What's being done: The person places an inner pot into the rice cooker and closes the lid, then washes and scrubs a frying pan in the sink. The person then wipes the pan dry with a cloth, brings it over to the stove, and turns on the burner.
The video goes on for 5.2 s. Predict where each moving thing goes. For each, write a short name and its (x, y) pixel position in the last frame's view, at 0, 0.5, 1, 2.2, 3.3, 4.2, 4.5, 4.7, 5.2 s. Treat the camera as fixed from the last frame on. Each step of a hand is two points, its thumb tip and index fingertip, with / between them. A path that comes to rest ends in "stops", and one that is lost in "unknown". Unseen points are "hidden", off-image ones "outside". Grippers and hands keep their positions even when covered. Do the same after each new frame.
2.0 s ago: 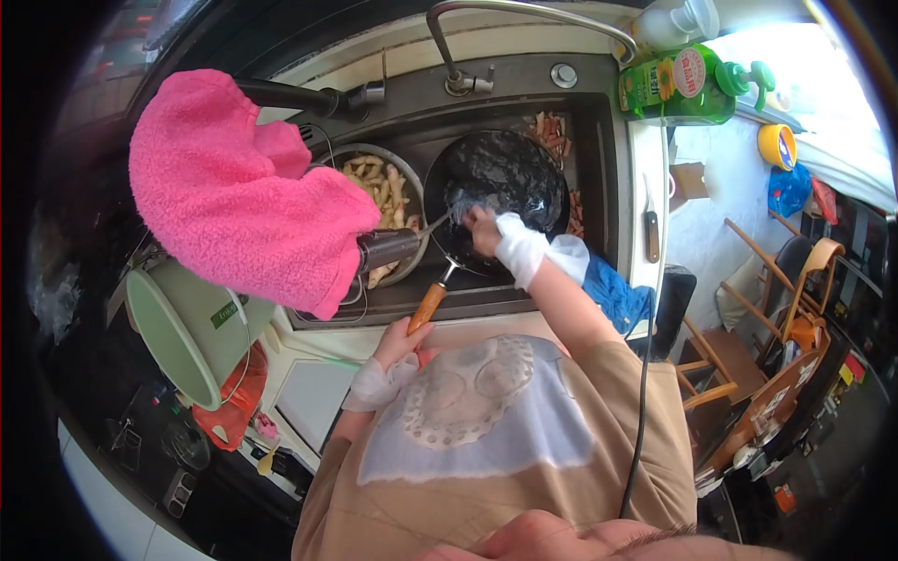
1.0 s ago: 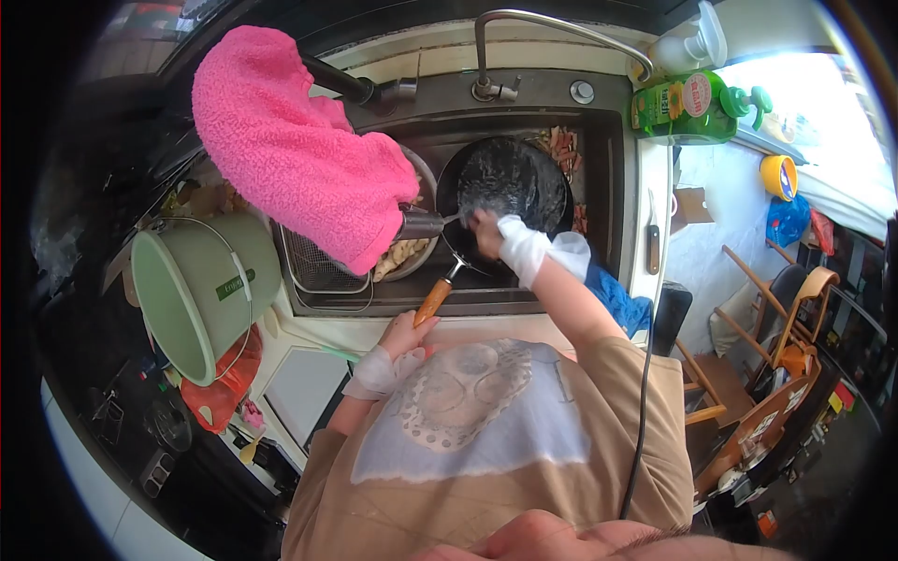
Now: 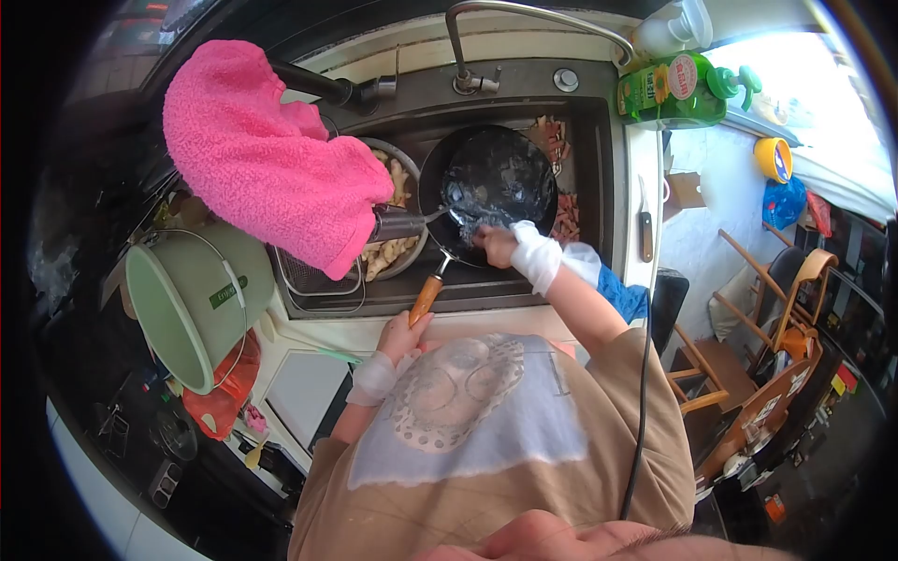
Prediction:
steel wool scrubber: (476, 231) (465, 231) (454, 227) (478, 181) (480, 193) (524, 174) (438, 168) (465, 243) (472, 239)
right hand: (493, 254)/(478, 244) (480, 243)/(467, 231) (474, 249)/(453, 234) (491, 212)/(480, 190) (488, 221)/(477, 202) (521, 193)/(514, 166) (450, 196)/(430, 175) (494, 256)/(466, 250) (490, 257)/(476, 251)

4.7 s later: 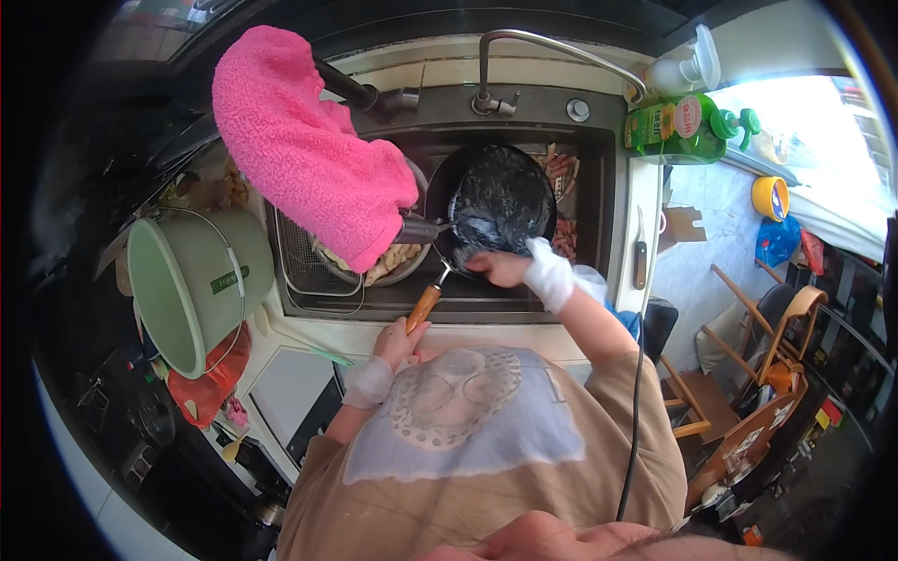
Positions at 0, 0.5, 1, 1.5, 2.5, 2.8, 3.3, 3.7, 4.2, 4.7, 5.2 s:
steel wool scrubber: (466, 258) (473, 255) (478, 260) (501, 259) (472, 238) (459, 256) (495, 169) (467, 228) (463, 235) (455, 254) (451, 170)
left hand: (429, 323)/(409, 330) (426, 329)/(408, 335) (426, 328)/(408, 333) (424, 329)/(406, 331) (420, 329)/(414, 323) (413, 328)/(406, 321) (408, 343)/(400, 333) (410, 343)/(402, 335) (410, 343)/(403, 333) (409, 343)/(403, 335) (406, 336)/(404, 327)
right hand: (493, 273)/(467, 265) (489, 274)/(475, 267) (483, 276)/(471, 271) (485, 278)/(481, 271) (464, 250)/(465, 236) (468, 254)/(455, 248) (494, 197)/(489, 173) (472, 261)/(465, 246) (468, 264)/(467, 242) (458, 278)/(457, 261) (445, 205)/(440, 177)

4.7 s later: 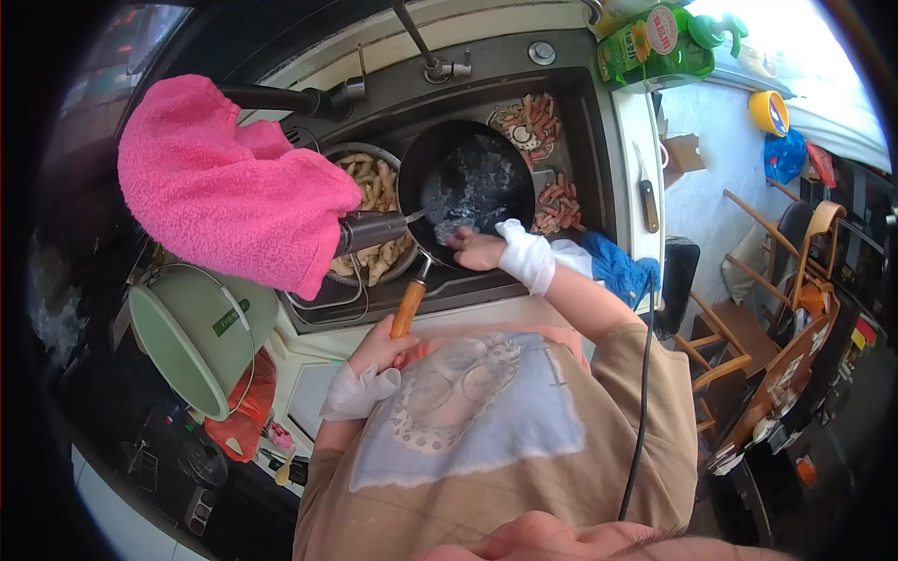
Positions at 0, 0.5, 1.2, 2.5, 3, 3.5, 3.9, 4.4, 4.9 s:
steel wool scrubber: (450, 233) (424, 148) (439, 217) (420, 216) (463, 140) (516, 186) (428, 220) (445, 238) (480, 145)
right hand: (458, 258)/(455, 239) (426, 186)/(414, 159) (459, 245)/(440, 222) (446, 241)/(418, 226) (459, 174)/(455, 146) (508, 219)/(506, 205) (444, 241)/(426, 230) (457, 251)/(438, 245) (452, 162)/(470, 141)

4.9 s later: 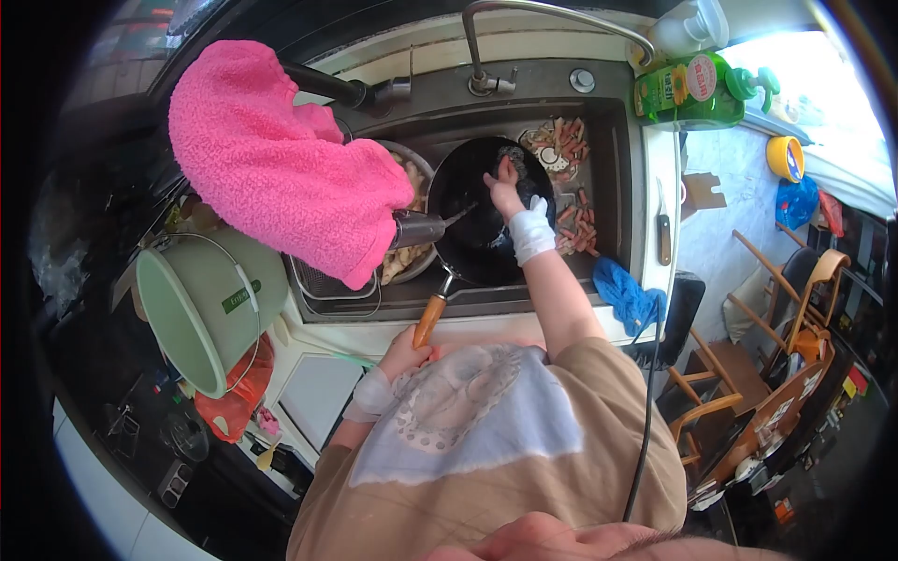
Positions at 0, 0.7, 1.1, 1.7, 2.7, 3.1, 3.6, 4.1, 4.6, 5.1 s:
black frying pan with wooden handle: (491, 210) (490, 212) (490, 208) (492, 210) (493, 212) (492, 211) (497, 209) (506, 216) (450, 247) (460, 274)
steel wool scrubber: (509, 161) (493, 153) (496, 264) (453, 249) (513, 172) (488, 264) (463, 187) (530, 193) (421, 285) (393, 222)
left hand: (429, 349)/(426, 333) (424, 345)/(425, 329) (426, 345)/(426, 332) (426, 347)/(425, 331) (429, 348)/(427, 330) (429, 347)/(426, 329) (429, 328)/(436, 329) (431, 358)/(432, 353) (394, 418)/(392, 405) (403, 435)/(401, 420)
right hand: (481, 174)/(500, 156) (486, 187)/(489, 162) (518, 279)/(498, 272) (472, 264)/(456, 255) (522, 205)/(517, 177) (491, 272)/(470, 261) (461, 224)/(453, 194) (527, 228)/(520, 195) (457, 305)/(421, 281) (418, 267)/(401, 226)

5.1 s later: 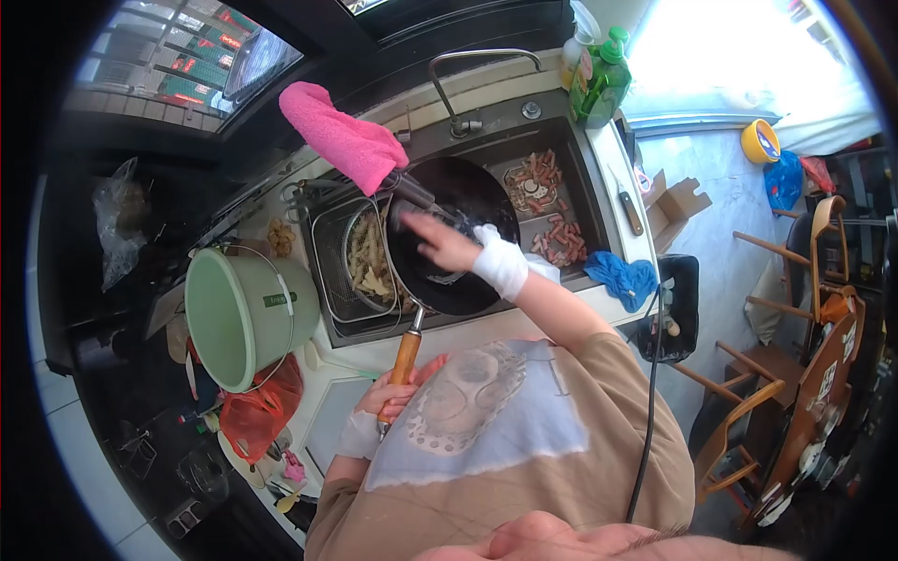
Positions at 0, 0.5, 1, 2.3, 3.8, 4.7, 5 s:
black frying pan with wooden handle: (450, 236) (424, 247) (385, 261) (376, 275) (343, 356) (300, 367) (267, 334)
steel wool scrubber: (403, 215) (518, 220) (506, 192) (531, 205) (534, 268) hidden hidden
left hand: (411, 389)/(411, 378) (395, 405)/(395, 392) (402, 437)/(395, 415) (400, 459)/(400, 433) (398, 497)/(392, 473) (410, 507)/(395, 487) (400, 519)/(386, 493)
right hand: (424, 251)/(408, 216) (505, 239)/(506, 231) (494, 202)/(503, 201) (529, 226)/(537, 221) (550, 268)/(553, 256) (460, 218)/(462, 204) (418, 141)/(420, 141)

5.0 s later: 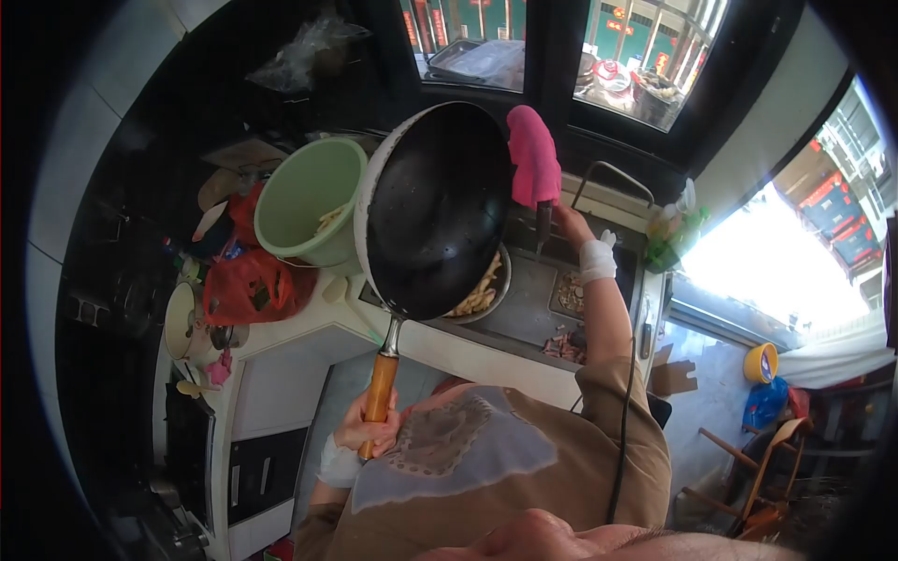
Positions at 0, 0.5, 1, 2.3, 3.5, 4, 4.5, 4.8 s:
black frying pan with wooden handle: (435, 210) (411, 172) (400, 218) (384, 275) (354, 293) (298, 325) (183, 400) (158, 449)
pink cloth: (533, 157) (533, 157) (532, 149) (348, 272) (360, 269) (324, 298) (177, 389) (197, 459)
left hand: (389, 431)/(391, 402) (369, 388)/(379, 363) (348, 414)/(360, 394) (323, 474)/(332, 454) (306, 496)/(317, 468) (298, 520)/(306, 491) (249, 549)/(248, 526) outside/(229, 547)
right hand: (554, 203)/(549, 205) (554, 147)/(533, 158) (557, 147)/(552, 130) (330, 320)/(341, 307) (369, 289)/(349, 244) (341, 330)/(314, 304) (188, 409)/(173, 400) (211, 462)/(199, 463)

